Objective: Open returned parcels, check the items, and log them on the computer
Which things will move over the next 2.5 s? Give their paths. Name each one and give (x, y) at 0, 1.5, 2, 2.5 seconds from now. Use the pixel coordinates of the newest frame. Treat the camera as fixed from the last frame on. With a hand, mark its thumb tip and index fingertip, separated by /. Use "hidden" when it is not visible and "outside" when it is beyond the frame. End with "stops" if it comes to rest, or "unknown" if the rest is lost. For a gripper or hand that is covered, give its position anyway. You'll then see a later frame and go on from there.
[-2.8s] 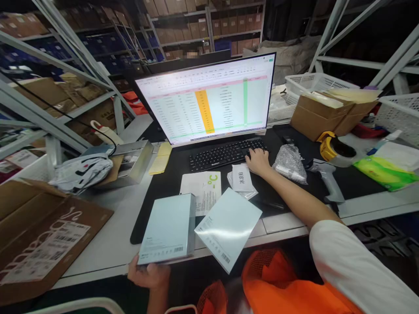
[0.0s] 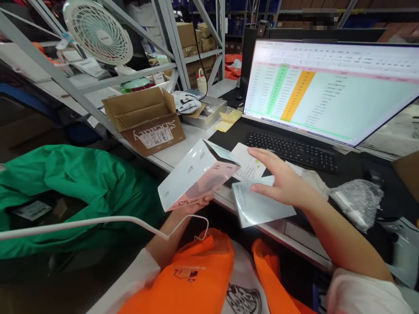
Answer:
flat light blue package: (262, 203) (256, 200) outside hidden
left hand: (199, 180)/(210, 179) (228, 200)/(227, 182) unknown
right hand: (252, 183)/(247, 152) (284, 206)/(281, 206) outside unknown

